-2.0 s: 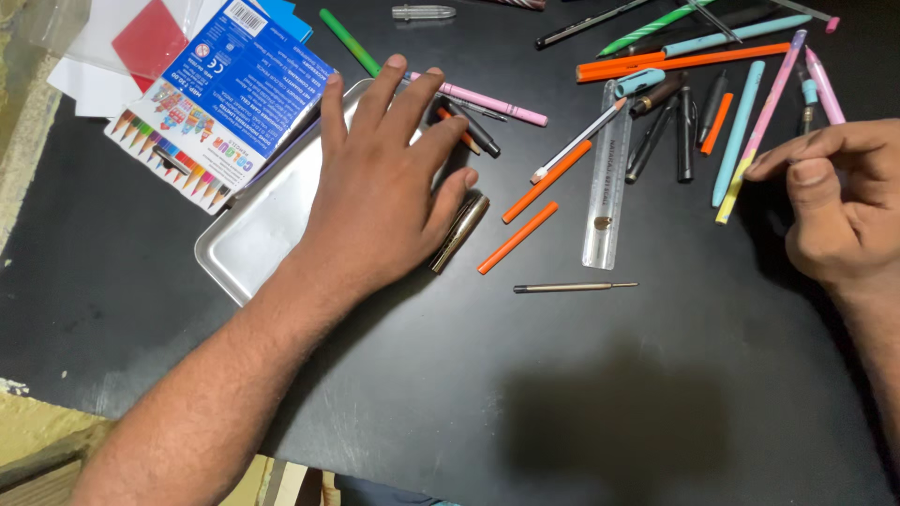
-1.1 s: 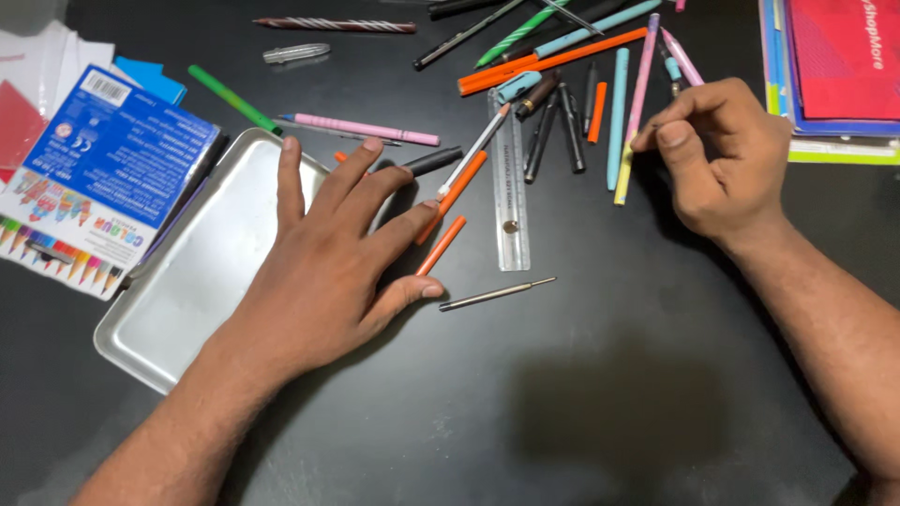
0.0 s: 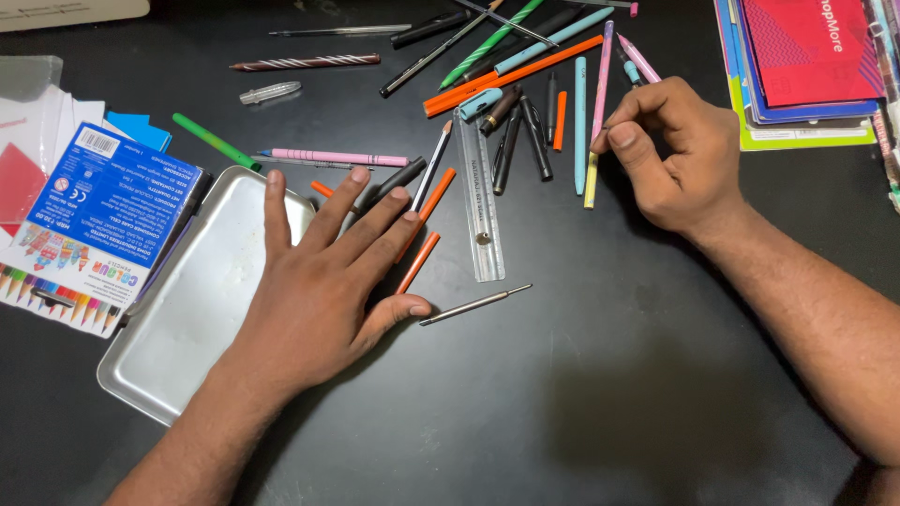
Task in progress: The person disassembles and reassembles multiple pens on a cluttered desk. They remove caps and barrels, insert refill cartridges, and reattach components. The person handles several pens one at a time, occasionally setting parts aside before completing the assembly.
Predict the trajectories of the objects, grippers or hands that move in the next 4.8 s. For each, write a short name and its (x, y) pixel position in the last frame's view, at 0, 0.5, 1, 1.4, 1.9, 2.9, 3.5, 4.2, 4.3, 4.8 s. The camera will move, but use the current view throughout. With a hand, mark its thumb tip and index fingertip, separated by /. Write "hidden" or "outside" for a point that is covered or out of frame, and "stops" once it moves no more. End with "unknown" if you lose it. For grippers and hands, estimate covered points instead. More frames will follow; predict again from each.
short orange pen cap: (560, 121) (560, 121) (560, 121) (560, 121) (557, 114) (586, 135) stops
right hand: (614, 124)/(622, 122) (647, 91)/(648, 93) (696, 35)/(687, 50) (728, 19)/(719, 24) (574, 155)/(582, 159) (698, 25)/(690, 35) (649, 59)/(649, 63) (646, 78)/(642, 81) (641, 78)/(640, 82) (638, 82)/(644, 88)

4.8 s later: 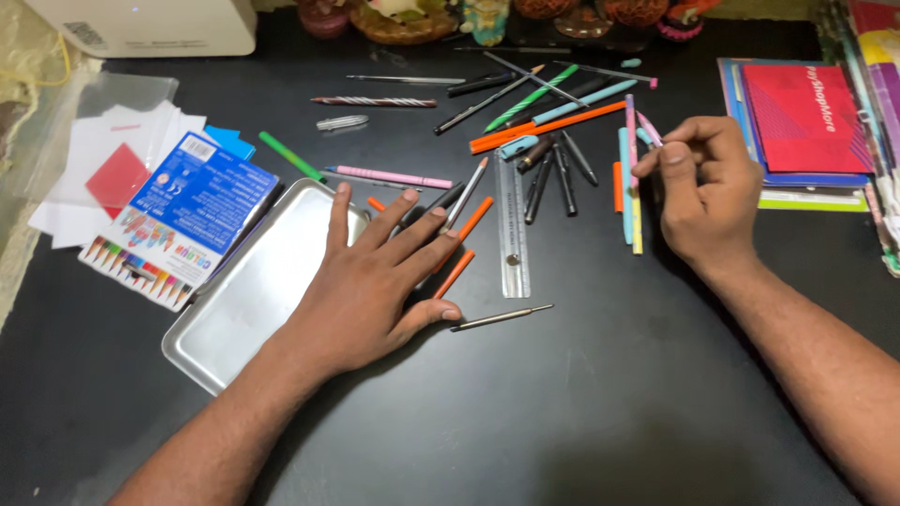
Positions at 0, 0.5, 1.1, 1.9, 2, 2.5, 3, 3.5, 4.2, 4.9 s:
left hand: (460, 314)/(452, 234) (462, 316)/(453, 240) (467, 316)/(458, 236) (463, 314)/(461, 235) (464, 314)/(462, 235) (464, 314)/(462, 235) (464, 319)/(462, 241) (466, 328)/(465, 246) (452, 315)/(451, 241) (455, 346)/(446, 266)
right hand: (670, 141)/(674, 147) (672, 152)/(680, 158) (655, 176)/(660, 169) (654, 176)/(666, 165) (654, 177)/(665, 166) (652, 176)/(664, 165) (648, 179)/(654, 172) (665, 170)/(661, 167) (676, 167)/(669, 171) (540, 272)/(547, 264)

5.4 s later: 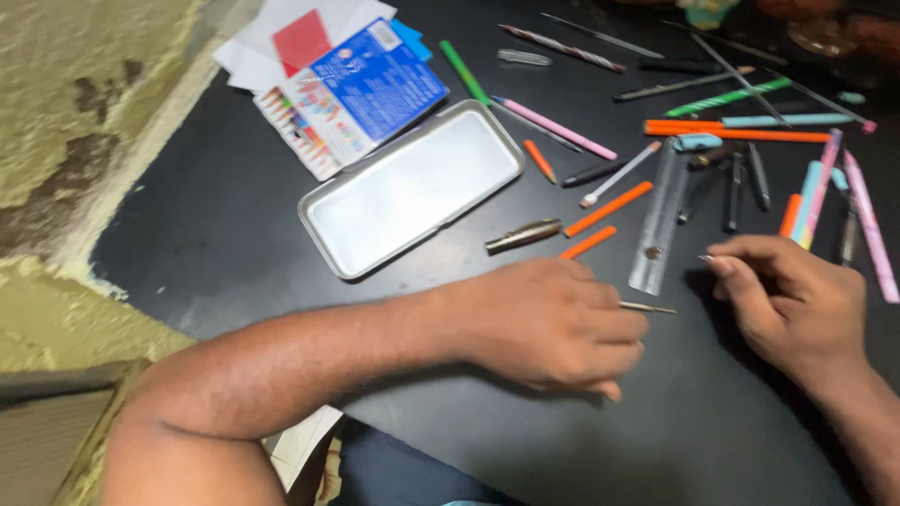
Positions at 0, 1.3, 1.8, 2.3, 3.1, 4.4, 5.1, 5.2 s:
tiny pen spring: (706, 259) (404, 160) stops
left hand: (608, 402)/(597, 354) (606, 421)/(592, 393) (603, 412)/(568, 371) (508, 134)/(499, 140) (523, 221)/(532, 195) (563, 297)/(598, 253) (569, 302)/(617, 247) (568, 302)/(615, 249)
right hand: (720, 260)/(721, 250) (467, 152)/(466, 145) (718, 204)/(725, 205) (726, 225)/(722, 216) (725, 220)/(726, 210) (652, 249)/(657, 228) outside outside

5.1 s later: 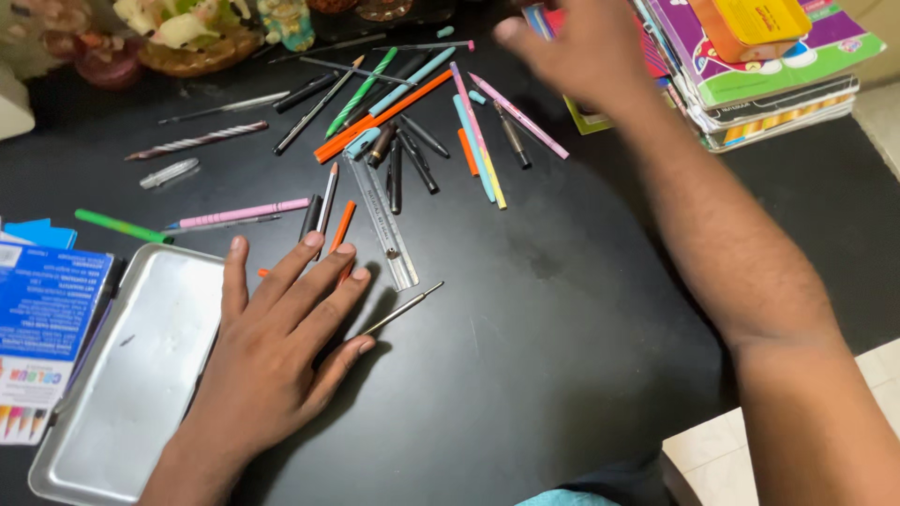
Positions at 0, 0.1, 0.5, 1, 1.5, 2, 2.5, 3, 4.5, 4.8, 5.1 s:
brown and black pen barrel: (512, 136) (512, 136) (512, 136) (517, 140) (430, 123) (372, 307) (364, 286) (364, 291) (380, 286) (382, 298) (388, 302)
left hand: (365, 342)/(360, 276) (365, 342)/(361, 277) (367, 342)/(363, 278) (379, 353)/(373, 307) (360, 328)/(354, 278) (357, 335)/(351, 315) (350, 315)/(330, 302) (348, 326)/(334, 315) (371, 342)/(340, 333) (382, 362)/(367, 291) (397, 383)/(407, 326)
right hand: (508, 35)/(524, 3) (534, 29)/outside (527, 41)/(556, 34) (519, 148)/(564, 146) (442, 149)/(441, 144) (389, 295)/(380, 280) (390, 267)/(384, 258) (396, 264)/(390, 263) (410, 238)/(414, 232) (401, 248)/(404, 244) (395, 262)/(395, 262)

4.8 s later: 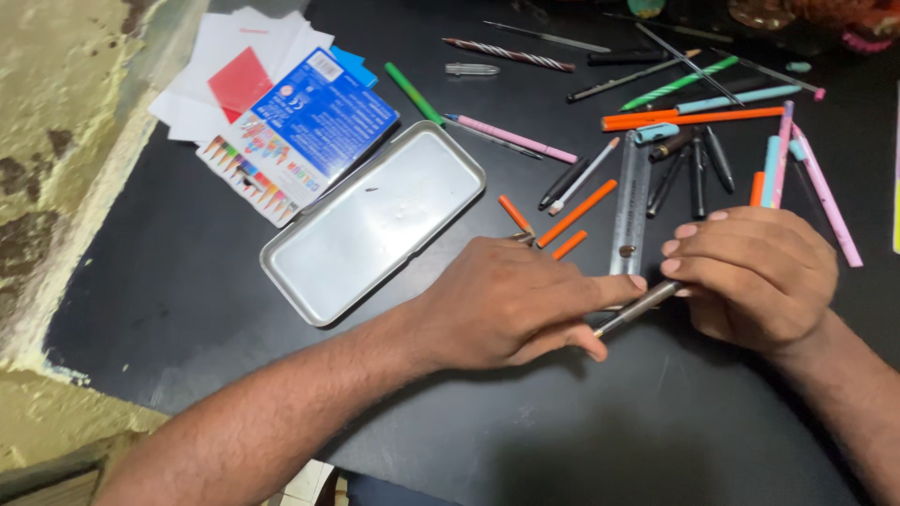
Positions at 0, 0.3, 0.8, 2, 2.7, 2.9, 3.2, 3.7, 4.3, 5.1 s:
metal pen refill: (624, 312) (624, 312) (624, 312) (624, 312) (624, 312) (624, 312) (624, 312) (624, 312) (640, 298) (795, 175)
brown and black pen barrel: (641, 305) (645, 315) (638, 307) (585, 240) (566, 231) (566, 233) (565, 211) (557, 203) (544, 259) hidden
left hand: (600, 361)/(635, 291) (597, 388)/(651, 347) (617, 387)/(649, 340) (572, 347)/(582, 266) (568, 302)/(591, 239) (563, 296)/(587, 246) (541, 271)/(585, 232) (534, 233)/(592, 203) (566, 263)/(563, 246) (646, 281)/(684, 269)
right hand: (664, 263)/(670, 262) (656, 275)/(656, 275) (850, 184)/(870, 119) outside/(862, 131) outside/(856, 128) outside/(849, 134) outside/(842, 134) (675, 306)/(669, 261) (662, 290)/(684, 274) (763, 187)/(768, 172)

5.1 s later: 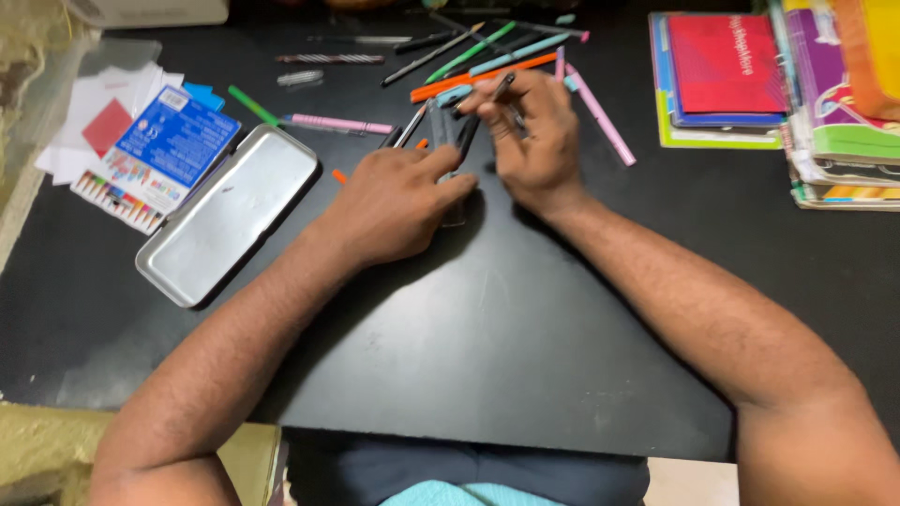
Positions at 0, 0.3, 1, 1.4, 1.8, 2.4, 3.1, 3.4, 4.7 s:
metal pen refill: (501, 90) (481, 123) (504, 198) (499, 191) (469, 174) (427, 179) hidden hidden hidden
left hand: (441, 205)/(462, 187) (435, 212)/(441, 208) (407, 179)/(420, 160) (412, 180)/(424, 162) (417, 180)/(424, 154) (425, 192)/(413, 186) (428, 181)/(403, 188) (426, 180)/(399, 190) (420, 181)/(397, 185)
right hand: (481, 104)/(485, 93) (466, 132)/(476, 123) (471, 194)/(484, 182) (467, 189)/(476, 180) (451, 178)/(461, 164) (440, 193)/(442, 188) (432, 199)/(427, 203) (441, 201)/(431, 212) (426, 214)/(425, 210)

